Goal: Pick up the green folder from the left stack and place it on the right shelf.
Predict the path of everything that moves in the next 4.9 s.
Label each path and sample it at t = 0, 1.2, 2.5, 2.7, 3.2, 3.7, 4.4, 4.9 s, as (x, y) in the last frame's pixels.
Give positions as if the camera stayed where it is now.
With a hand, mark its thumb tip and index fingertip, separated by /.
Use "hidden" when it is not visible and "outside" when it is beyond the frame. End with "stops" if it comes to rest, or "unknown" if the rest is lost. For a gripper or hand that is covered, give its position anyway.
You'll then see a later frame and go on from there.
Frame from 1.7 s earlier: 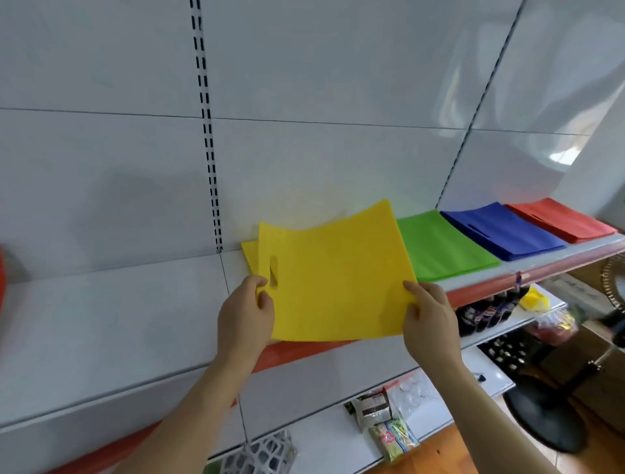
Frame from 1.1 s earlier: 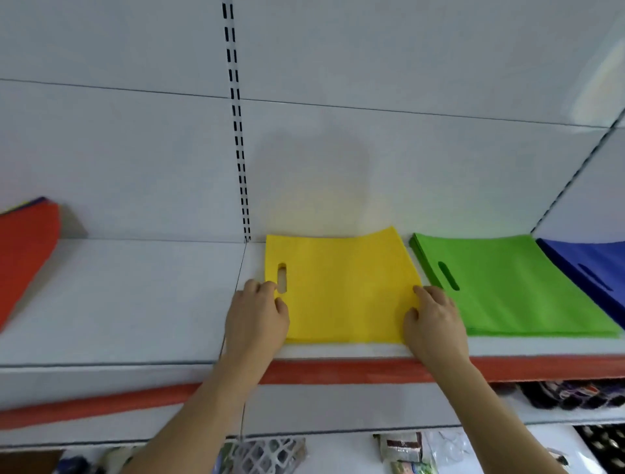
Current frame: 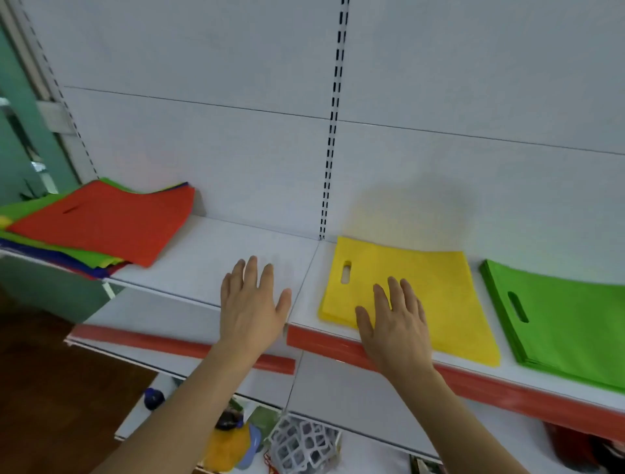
red folder with handle slot: (112, 221) (112, 221) (131, 230) (136, 231) (158, 196) (155, 185) (240, 349) outside
left hand: (285, 292)/(266, 270) (70, 239)/(59, 226) (90, 242)/(87, 230) (92, 241)/(92, 224) (100, 205)/(105, 196) (90, 199)/(91, 194) (190, 288)/(198, 268) outside
right hand: (361, 310)/(379, 291) (114, 246)/(142, 230) (177, 250)/(180, 251) (186, 247)/(199, 236) (194, 220)/(193, 221) (196, 249)/(190, 242) outside unknown

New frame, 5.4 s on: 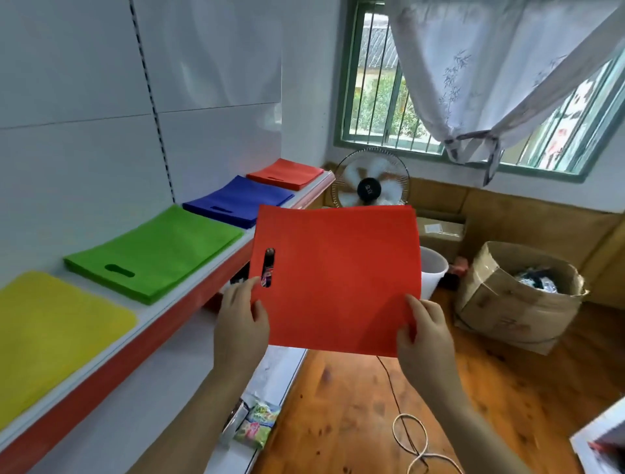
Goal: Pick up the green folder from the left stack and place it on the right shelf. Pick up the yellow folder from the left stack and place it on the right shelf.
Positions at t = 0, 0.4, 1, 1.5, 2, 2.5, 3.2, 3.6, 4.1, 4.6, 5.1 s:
red folder with handle slot: (337, 279) (370, 234) (364, 187) (322, 163) (297, 166) (295, 171) (300, 167) (300, 167) hidden hidden hidden
left hand: (257, 302)/(259, 280) (311, 247)/(310, 232) (323, 200)/(321, 190) (291, 175)/(289, 170) (278, 180)/(273, 177) (281, 184)/(279, 190) (283, 183)/(268, 182) (281, 204)/(260, 205) (263, 284)/(234, 300) (168, 438)/outside unknown
right hand: (407, 331)/(407, 299) (421, 279)/(420, 256) (398, 215)/(394, 200) (355, 179)/(352, 167) (321, 170)/(313, 162) (308, 174)/(307, 175) (303, 174)/(296, 170) (294, 193)/(280, 188) (262, 257)/(235, 251) (157, 378)/(101, 382) outside

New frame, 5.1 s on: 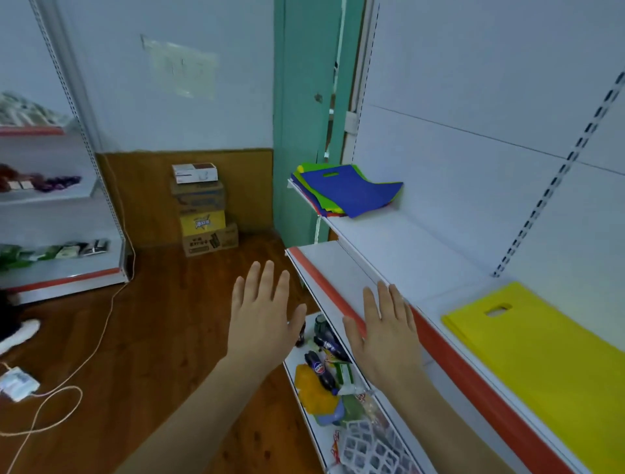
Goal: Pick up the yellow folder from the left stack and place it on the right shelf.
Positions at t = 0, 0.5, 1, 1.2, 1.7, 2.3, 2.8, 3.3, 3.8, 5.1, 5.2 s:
blue folder with handle slot: (352, 190) (352, 190) (352, 190) (352, 190) (353, 198) (364, 207) (373, 208) (393, 186) (405, 202) hidden hidden
left hand: (303, 301)/(284, 270) (285, 239)/(277, 224) (302, 200)/(298, 188) (311, 193)/(310, 181) (324, 200)/(330, 195) (329, 195)/(332, 188) (334, 191)/(334, 184) (345, 167)/(349, 165) (353, 176)/(351, 180) outside outside
right hand: (351, 317)/(369, 288) (322, 243)/(345, 235) (330, 209)/(350, 207) (332, 205)/(353, 206) (344, 205)/(353, 218) (383, 218)/(380, 221) (389, 214)/(405, 203) (387, 193)/(384, 191) (388, 227)/(399, 216) unknown

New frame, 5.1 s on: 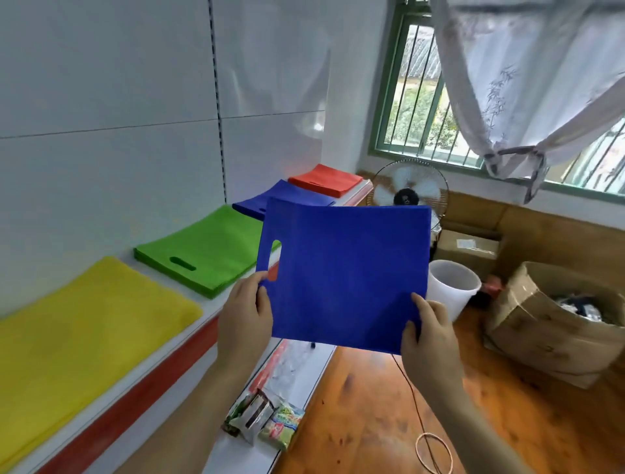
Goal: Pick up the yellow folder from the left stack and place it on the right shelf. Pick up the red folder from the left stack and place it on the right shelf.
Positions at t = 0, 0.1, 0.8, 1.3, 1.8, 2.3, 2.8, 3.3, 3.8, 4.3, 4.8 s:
blue folder with handle slot: (347, 274) (355, 260) (368, 219) (308, 198) (277, 216) (269, 223) (263, 219) (263, 219) (263, 219) hidden hidden
left hand: (261, 290)/(266, 277) (275, 272)/(278, 260) (324, 221)/(323, 214) (285, 210)/(280, 204) (273, 222)/(265, 221) (276, 220)/(271, 229) (280, 220)/(262, 220) (279, 240)/(248, 245) (224, 369)/(166, 410) unknown
right hand: (412, 324)/(417, 298) (416, 308)/(420, 284) (416, 239)/(416, 223) (357, 205)/(351, 195) (324, 197)/(315, 192) (313, 205)/(313, 206) (312, 205)/(305, 196) (298, 225)/(280, 217) (244, 323)/(205, 307) outside unknown

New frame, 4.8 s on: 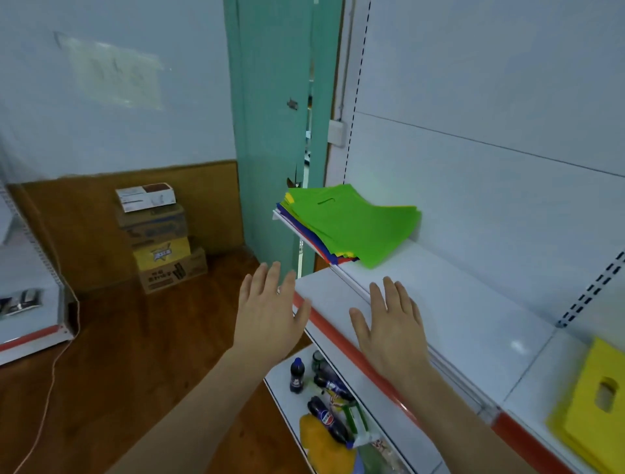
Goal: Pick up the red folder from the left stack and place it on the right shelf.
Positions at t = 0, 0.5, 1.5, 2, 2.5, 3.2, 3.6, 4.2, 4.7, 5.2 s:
green folder with handle slot: (353, 224) (353, 224) (360, 234) (358, 232) (365, 232) (400, 206) (406, 204) (462, 310) outside hidden
left hand: (307, 298)/(291, 273) (314, 243)/(307, 227) (331, 230)/(331, 219) (329, 228)/(325, 212) (332, 223)/(330, 207) (345, 193)/(350, 182) (347, 192)/(352, 189) (410, 254)/(417, 236) (585, 469)/(618, 460) outside
right hand: (357, 309)/(377, 289) (353, 262)/(376, 255) (378, 256)/(405, 255) (388, 262)/(392, 261) (401, 257)/(401, 260) (420, 236)/(419, 244) (420, 258)/(429, 248) (451, 412)/(479, 398) unknown

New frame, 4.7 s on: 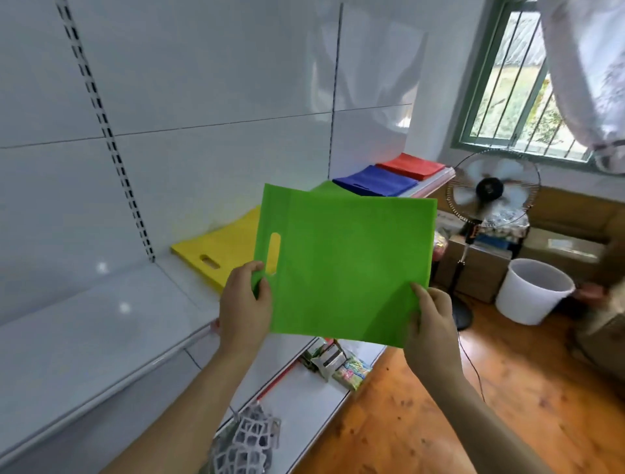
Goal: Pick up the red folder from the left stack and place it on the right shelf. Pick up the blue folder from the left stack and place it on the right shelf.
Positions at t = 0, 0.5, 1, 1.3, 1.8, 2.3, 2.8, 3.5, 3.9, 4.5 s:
green folder with handle slot: (344, 266) (386, 234) (352, 207) (339, 206) (326, 214) (324, 215) (326, 210) (326, 210) hidden hidden
left hand: (262, 284)/(259, 268) (326, 236)/(324, 224) (311, 209)/(309, 203) (309, 213)/(304, 208) (309, 222)/(298, 221) (312, 222)/(299, 227) (321, 217)/(299, 215) (285, 286)/(246, 294) (211, 388)/(142, 426) outside
right hand: (416, 321)/(413, 291) (441, 273)/(437, 254) (404, 216)/(397, 204) (384, 206)/(375, 195) (362, 210)/(357, 203) (354, 209)/(356, 207) (353, 205)/(344, 197) (308, 263)/(287, 250) (247, 333)/(217, 313) (9, 416)/outside

